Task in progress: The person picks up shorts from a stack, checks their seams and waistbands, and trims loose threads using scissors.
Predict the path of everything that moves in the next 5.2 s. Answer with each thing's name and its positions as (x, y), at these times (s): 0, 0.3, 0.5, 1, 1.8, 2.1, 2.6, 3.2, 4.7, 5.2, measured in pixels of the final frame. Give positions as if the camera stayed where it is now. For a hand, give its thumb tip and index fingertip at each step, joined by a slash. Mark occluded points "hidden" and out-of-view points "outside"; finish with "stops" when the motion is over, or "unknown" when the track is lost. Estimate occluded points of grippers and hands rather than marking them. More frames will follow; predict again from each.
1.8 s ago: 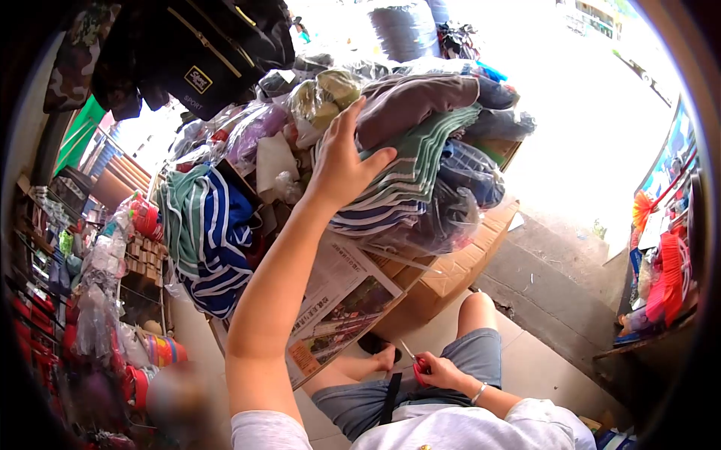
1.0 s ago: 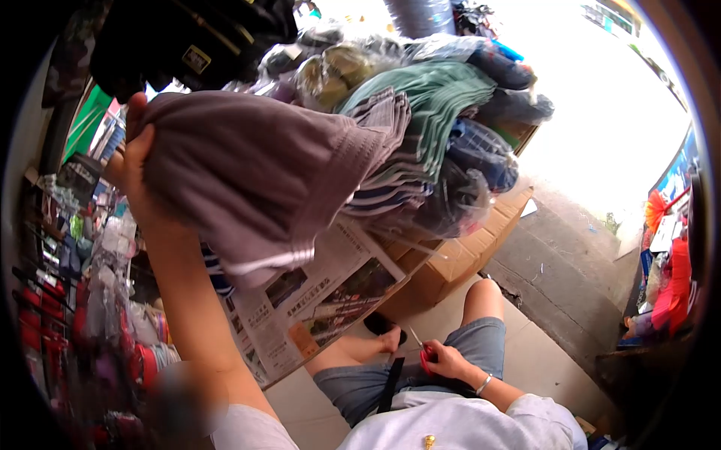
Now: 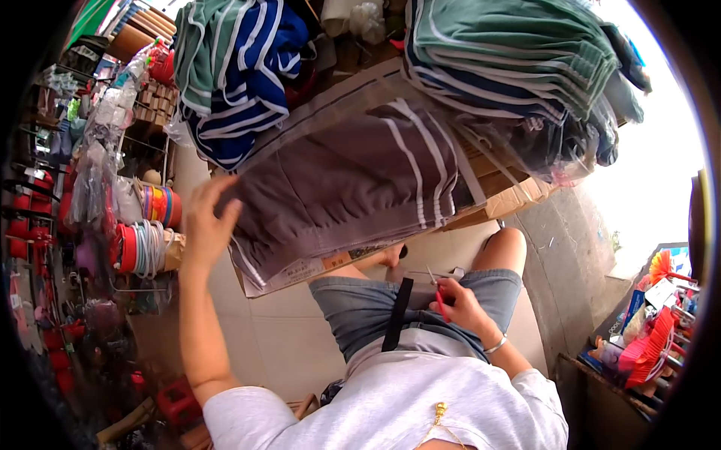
red-handled scissors: (439, 297) (490, 260) (456, 236) (413, 227) (428, 164) (376, 191) (362, 196) (300, 185) (420, 238) (473, 217)
stack of brown shorts with white stripes: (344, 189) (338, 186) (334, 188) (338, 182) (334, 176) (291, 208) (333, 184) (327, 205) (351, 182) (352, 186)
left hand: (235, 208)/(228, 177) (307, 261)/(299, 217) (302, 248)/(298, 209) (289, 206)/(294, 182) (248, 208)/(248, 184) (198, 194)/(198, 165) (248, 243)/(217, 219) (261, 208)/(241, 200) (283, 276)/(284, 260) (291, 290)/(280, 270)
right hand: (431, 308)/(437, 285) (462, 266)/(479, 238) (445, 230)/(442, 197) (420, 223)/(395, 186) (419, 159)/(416, 123) (333, 262)/(334, 141) (360, 194)/(332, 136) (305, 212)/(284, 156) (433, 243)/(414, 221) (462, 232)/(461, 198)

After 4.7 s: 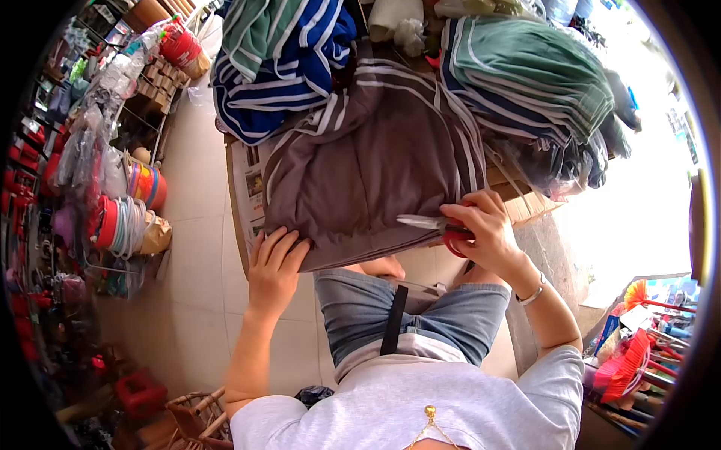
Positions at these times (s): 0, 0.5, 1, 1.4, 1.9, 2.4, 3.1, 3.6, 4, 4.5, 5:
red-handled scissors: (445, 228) (488, 216) (483, 209) (494, 210) (512, 183) (514, 185) (522, 197) (536, 234) (416, 291) (373, 252) (371, 248)
left hand: (298, 258)/(305, 239) (313, 269)/(301, 248) (290, 245)/(282, 241) (237, 223)/(255, 212) (255, 210)/(272, 189) (262, 208)/(257, 176) (353, 228)/(350, 209) (349, 207)/(345, 203) (329, 196)/(328, 198) (331, 206)/(329, 204) (331, 208)/(330, 208)
right hand: (453, 236)/(444, 211) (477, 229)/(480, 199) (486, 218)/(481, 189) (486, 208)/(489, 180) (508, 193)/(490, 159) (512, 181)/(500, 156) (513, 194)/(509, 172) (528, 229)/(529, 210) (416, 315)/(393, 281) (387, 249)/(349, 263) (378, 239)/(348, 255)

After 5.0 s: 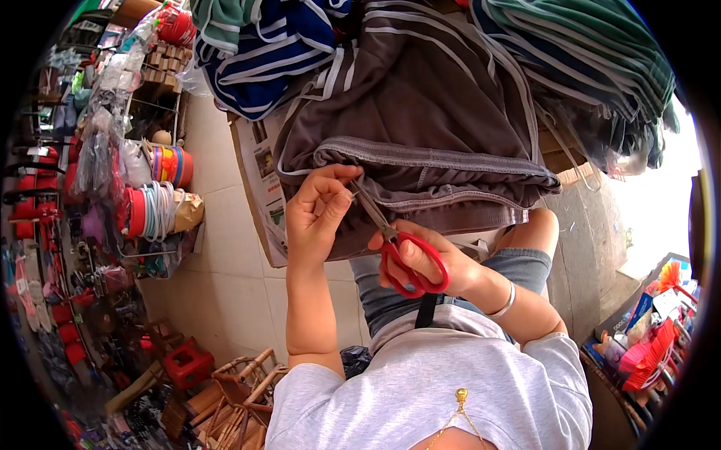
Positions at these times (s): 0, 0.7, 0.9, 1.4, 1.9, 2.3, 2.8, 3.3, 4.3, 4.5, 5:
red-handled scissors: (399, 243) (421, 290) (425, 287) (444, 301) (451, 296) (443, 290) (438, 287) (440, 286) (527, 239) (518, 222) (527, 188)
stack of brown shorts with white stripes: (415, 129) (423, 143) (423, 143) (422, 134) (426, 135) (408, 129) (414, 129) (410, 127) (416, 141) (413, 139) (403, 144)
left hand: (348, 195)/(347, 194) (560, 327)/(570, 323) (564, 315)/(574, 312) (509, 216)/(518, 211) (456, 210)/(462, 199) (312, 182)/(305, 173) (354, 201)/(363, 194) (369, 206)/(381, 169) (342, 263)/(345, 238) (333, 253)/(339, 234) (290, 219)/(290, 219)
right hand: (406, 237)/(373, 247) (422, 307)/(412, 292) (426, 308)/(417, 292) (436, 312)/(429, 294) (441, 307)/(436, 291) (435, 302)/(433, 290) (427, 297)/(425, 285) (427, 295)/(425, 284) (510, 242)/(530, 217) (503, 225)/(515, 194) (519, 188)/(522, 153)

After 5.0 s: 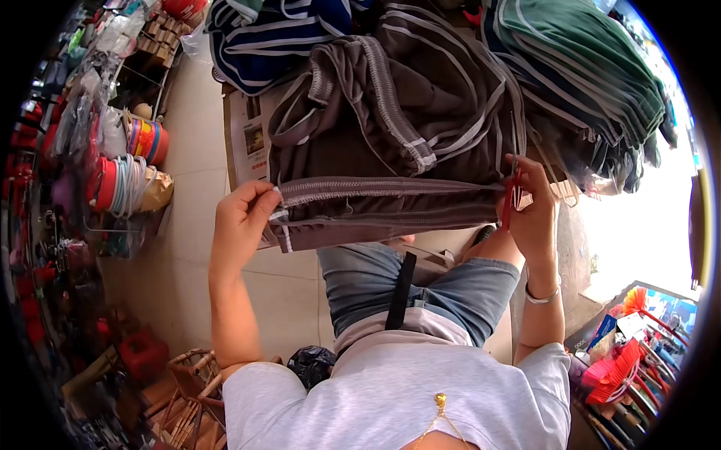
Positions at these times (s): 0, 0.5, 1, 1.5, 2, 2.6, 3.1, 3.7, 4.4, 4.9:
red-handled scissors: (511, 193) (541, 180) (547, 182) (551, 188) (552, 190) (487, 262) (377, 254) (365, 236) (369, 222) (506, 279)
stack of brown shorts with white stripes: (394, 141) (391, 134) (401, 133) (403, 134) (402, 141) (399, 138) (401, 135) (402, 131) (405, 131) (417, 145)
left hand: (275, 197)/(275, 198) (239, 168)/(261, 149) (248, 160)/(248, 138) (301, 164)/(290, 136) (357, 212)/(345, 190) (337, 157)/(336, 151) (307, 156)/(310, 151) (307, 162)/(311, 159) (300, 169)/(303, 162) (459, 274)/(463, 269)
right hand: (503, 194)/(510, 161) (516, 188)/(526, 150) (546, 168)/(539, 137) (538, 186)/(536, 159) (538, 190)/(536, 162) (488, 305)/(467, 240) (389, 291)/(351, 259) (369, 236)/(339, 251) (369, 227)/(344, 238) (509, 328)/(475, 287)

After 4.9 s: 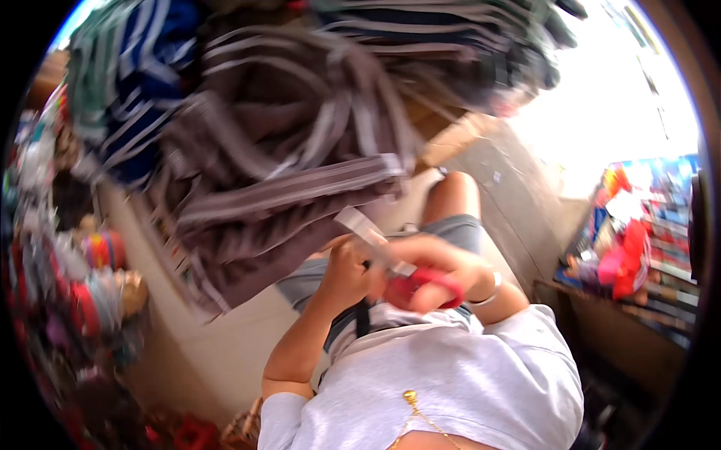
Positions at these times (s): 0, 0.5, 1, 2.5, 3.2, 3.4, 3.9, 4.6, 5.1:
red-handled scissors: (406, 273) (405, 321) (391, 306) (395, 141) (413, 175) (333, 281) (286, 281) (285, 283) (272, 280)
stack of brown shorts with white stripes: (287, 163) (287, 163) (287, 163) (266, 159) stops
left hand: (391, 263)/(392, 258) (511, 240)/(529, 217) (380, 248)/(379, 235) (210, 238)/(206, 235) (221, 238)/(215, 237) (218, 245)/(214, 244) (227, 248)/(215, 242) (221, 249)/(216, 249) (222, 250)/(216, 250)
right hand: (422, 330)/(378, 292) (419, 359)/(390, 336) (397, 336)/(370, 311) (368, 131)/(376, 108) (382, 200)/(382, 149) (336, 329)/(306, 282) (273, 288)/(285, 298) (268, 288)/(284, 300) (250, 284)/(275, 297)

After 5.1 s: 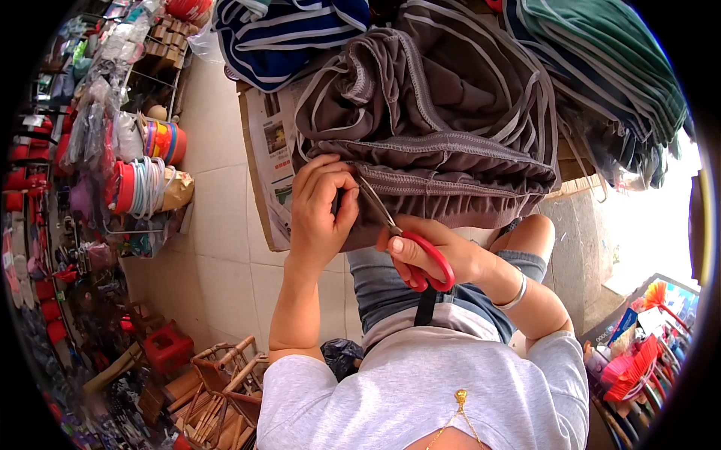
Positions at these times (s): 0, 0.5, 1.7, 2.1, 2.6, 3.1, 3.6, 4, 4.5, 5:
red-handled scissors: (404, 241) (409, 241) (405, 242) (403, 238) (417, 247) (412, 245) (388, 230) (386, 226) (390, 229) hidden
stack of brown shorts with white stripes: (428, 129) (428, 130) (428, 131) (427, 131) (428, 130) (428, 132) (427, 132) (428, 132) (428, 131) (445, 142)
left hand: (350, 188)/(347, 185) (348, 188)/(344, 186) (349, 192)/(347, 187) (347, 191)/(345, 187) (352, 178)/(350, 166) (336, 172)/(338, 171) (325, 180)/(331, 176) (326, 182)/(330, 178) (323, 187)/(329, 183) (510, 290)/(515, 289)
right hand: (390, 236)/(390, 258) (403, 245)/(393, 257) (396, 241)/(390, 260) (393, 242)/(385, 254) (417, 247)/(394, 256) (413, 242)/(388, 254) (380, 223)/(370, 248) (382, 215)/(365, 240) (383, 226)/(370, 249) (434, 303)/(426, 303)

